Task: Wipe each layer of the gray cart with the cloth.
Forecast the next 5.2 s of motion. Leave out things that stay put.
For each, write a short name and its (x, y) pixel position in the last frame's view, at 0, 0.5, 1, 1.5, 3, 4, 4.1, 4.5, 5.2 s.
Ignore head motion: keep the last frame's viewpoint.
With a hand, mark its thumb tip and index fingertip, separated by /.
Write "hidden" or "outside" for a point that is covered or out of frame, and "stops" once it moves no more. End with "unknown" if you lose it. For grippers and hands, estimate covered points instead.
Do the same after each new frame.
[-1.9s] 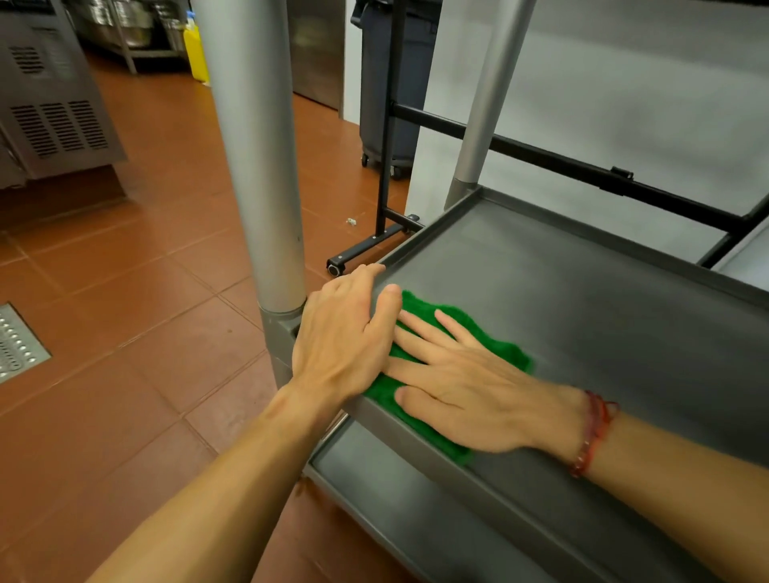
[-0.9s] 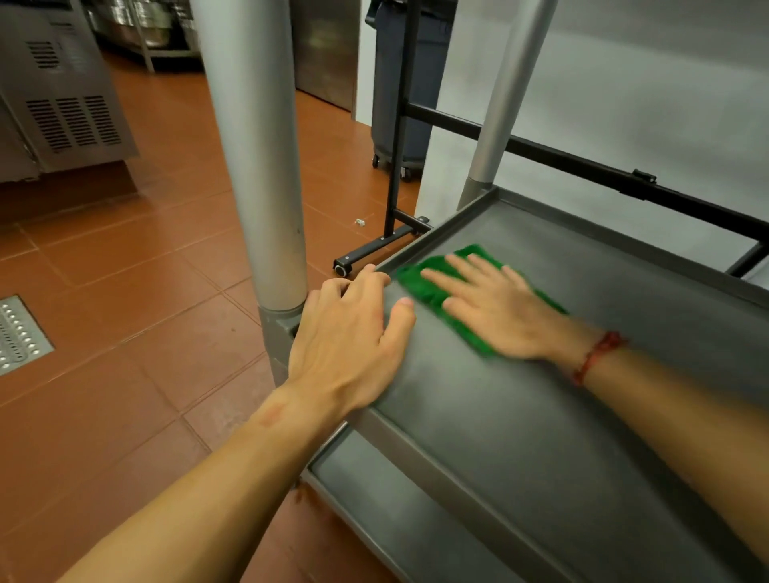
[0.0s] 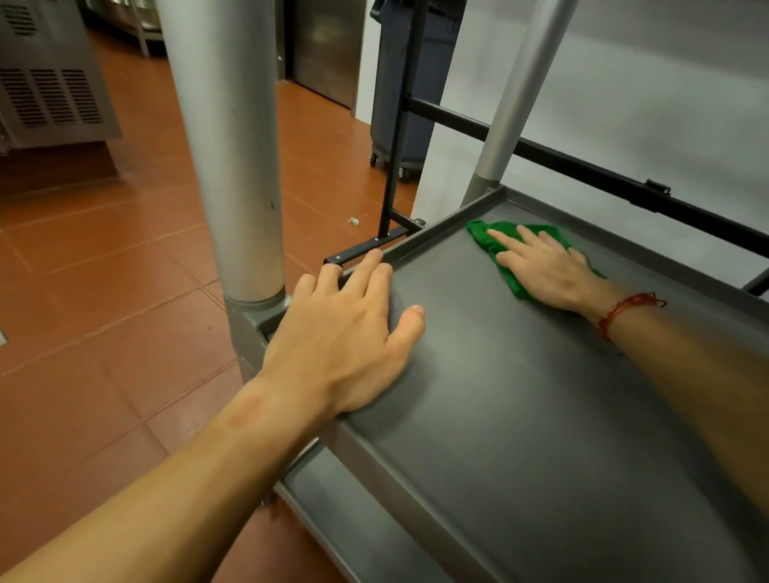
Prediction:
green cleaning cloth: (529, 254) (499, 262) (524, 253) (564, 248) (580, 346) (621, 400) (622, 394) (640, 383) (643, 468)
left hand: (418, 303)/(393, 265) (412, 305)/(388, 256) (412, 311)/(388, 259) (414, 311)/(395, 259) (473, 339)/(447, 300) (549, 409)/(524, 353) (546, 407)/(525, 352) (517, 386)/(503, 340) (527, 398)/(503, 372)
right hand: (498, 250)/(489, 229) (481, 257)/(461, 231) (493, 243)/(484, 235) (538, 247)/(535, 228) (553, 345)/(529, 306) (600, 412)/(566, 361) (606, 404)/(574, 350) (608, 387)/(578, 344) (611, 476)/(581, 405)

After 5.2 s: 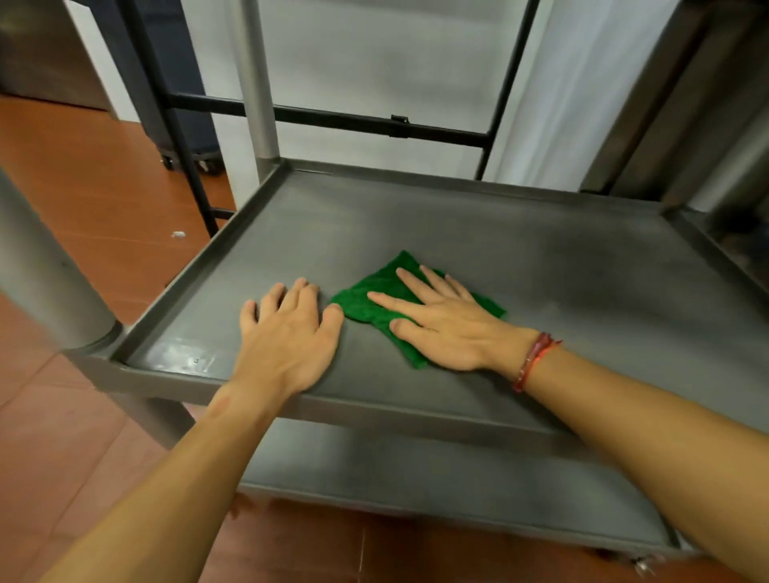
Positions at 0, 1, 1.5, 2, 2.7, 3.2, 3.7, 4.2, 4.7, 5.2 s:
green cleaning cloth: (411, 308) (426, 353) (459, 306) (502, 382) (470, 320) (507, 351) (485, 291) (474, 256) (472, 246) (467, 214)
left hand: (331, 303)/(322, 297) (339, 313)/(325, 302) (340, 313)/(325, 296) (442, 344)/(423, 302) (516, 331)/(498, 280) (535, 368)/(532, 322) (512, 303)/(503, 270) (498, 262)/(488, 237) (495, 255)/(483, 230) (491, 226)/(475, 206)
right hand: (391, 320)/(368, 292) (409, 379)/(372, 349) (445, 320)/(417, 297) (594, 390)/(547, 334) (625, 380)/(588, 334) (631, 381)/(588, 332) (621, 369)/(588, 323) (628, 369)/(587, 320) (626, 363)/(584, 320) (603, 366)/(582, 322)

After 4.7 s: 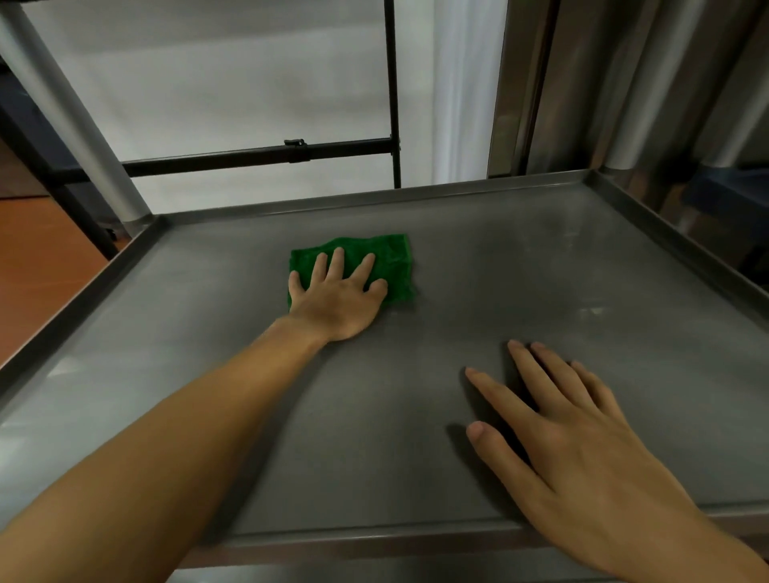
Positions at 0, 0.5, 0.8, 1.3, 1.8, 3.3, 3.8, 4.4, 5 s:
green cleaning cloth: (351, 274) (351, 235) (359, 269) (343, 229) (373, 323) (412, 417) (412, 319) (449, 353) (432, 295)
left hand: (380, 279)/(370, 250) (383, 242)/(367, 222) (386, 282)/(377, 250) (374, 237)/(359, 217) (397, 354)/(403, 302) (466, 447)/(482, 378) (457, 330)/(458, 293) (500, 371)/(503, 318) (473, 306)/(462, 271)
right hand: (487, 423)/(462, 352) (474, 422)/(466, 352) (475, 424)/(466, 354) (466, 420)/(465, 348) (471, 419)/(474, 355) (585, 381)/(583, 358) stops

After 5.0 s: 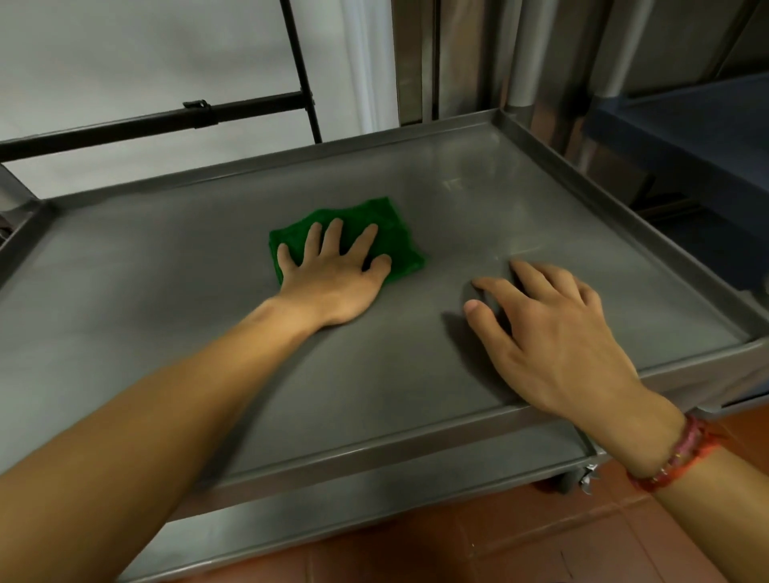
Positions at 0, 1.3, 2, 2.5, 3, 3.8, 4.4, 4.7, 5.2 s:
green cleaning cloth: (344, 249) (331, 220) (353, 189) (376, 194) (381, 188) (391, 228) (416, 347) (412, 346) (429, 261)
left hand: (384, 254)/(374, 222) (367, 227)/(358, 197) (391, 194)/(378, 171) (414, 198)/(402, 173) (420, 196)/(408, 172) (431, 239)/(423, 205) (454, 363)/(454, 301) (460, 361)/(469, 301) (479, 262)/(472, 224)
right hand: (477, 303)/(479, 287) (468, 306)/(477, 290) (463, 304)/(472, 286) (468, 304)/(474, 290) (470, 302)/(474, 291) (478, 296)/(498, 265) (488, 287)/(500, 266) (540, 279)/(538, 275) (555, 263)/(542, 268)

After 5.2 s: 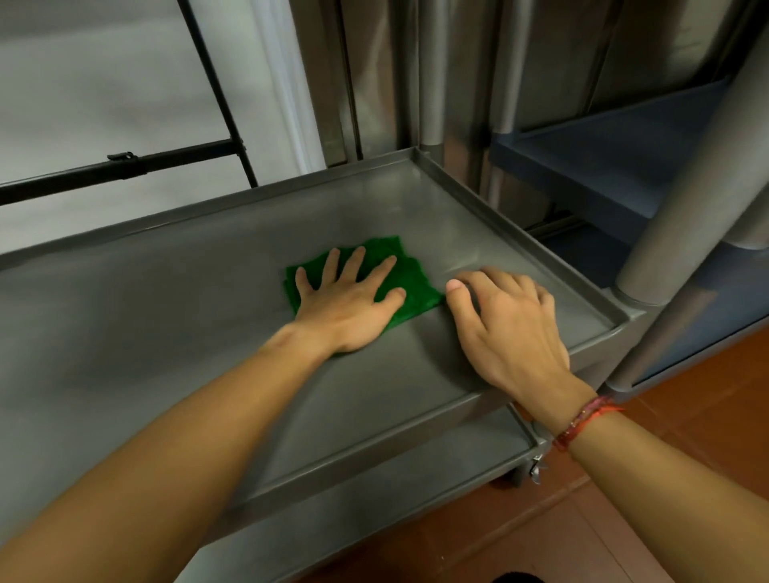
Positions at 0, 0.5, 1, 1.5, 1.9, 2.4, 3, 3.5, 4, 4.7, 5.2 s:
green cleaning cloth: (358, 291) (378, 332) (366, 251) (352, 242) (320, 202) (350, 232) (358, 198) (389, 264) (383, 230) (428, 315) (441, 322)
left hand: (401, 287)/(394, 254) (430, 342)/(426, 289) (407, 250)/(393, 223) (384, 242)/(374, 215) (354, 197)/(337, 182) (382, 236)/(377, 209) (394, 195)/(381, 179) (423, 274)/(422, 236) (417, 235)/(406, 209) (475, 340)/(483, 284) (480, 337)/(486, 285)
right hand: (456, 284)/(452, 288) (455, 282)/(449, 280) (453, 285)/(451, 285) (447, 291)/(446, 288) (446, 292)/(448, 292) (442, 292)/(446, 294) (444, 292)/(450, 320) (446, 293)/(453, 288) (450, 290)/(461, 283) (456, 279)/(457, 272) (504, 204)/(512, 233)

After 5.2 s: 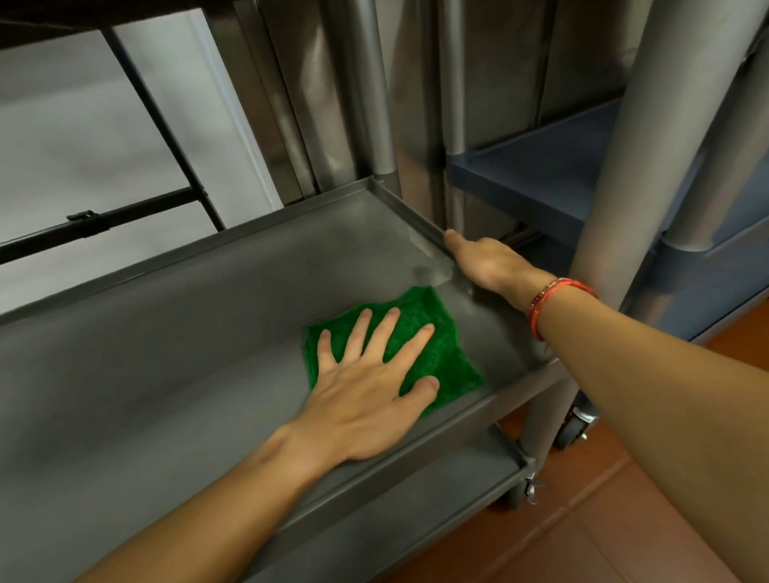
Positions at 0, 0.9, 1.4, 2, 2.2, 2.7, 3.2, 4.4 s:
green cleaning cloth: (389, 361) (434, 304) (426, 302) (383, 241) (370, 231) (367, 229) (352, 211) (359, 225)
left hand: (430, 373)/(432, 317) (496, 300)/(468, 261) (488, 303)/(467, 261) (431, 239)/(410, 215) (410, 226)/(390, 206) (400, 226)/(387, 206) (388, 210)/(371, 195) (396, 224)/(379, 205)
right hand: (446, 231)/(464, 256) (443, 220)/(459, 256) (439, 217)/(455, 258) (438, 227)/(460, 249) (438, 238)/(461, 252) (437, 246)/(459, 257) (439, 247)/(461, 255) (435, 238)/(465, 253)

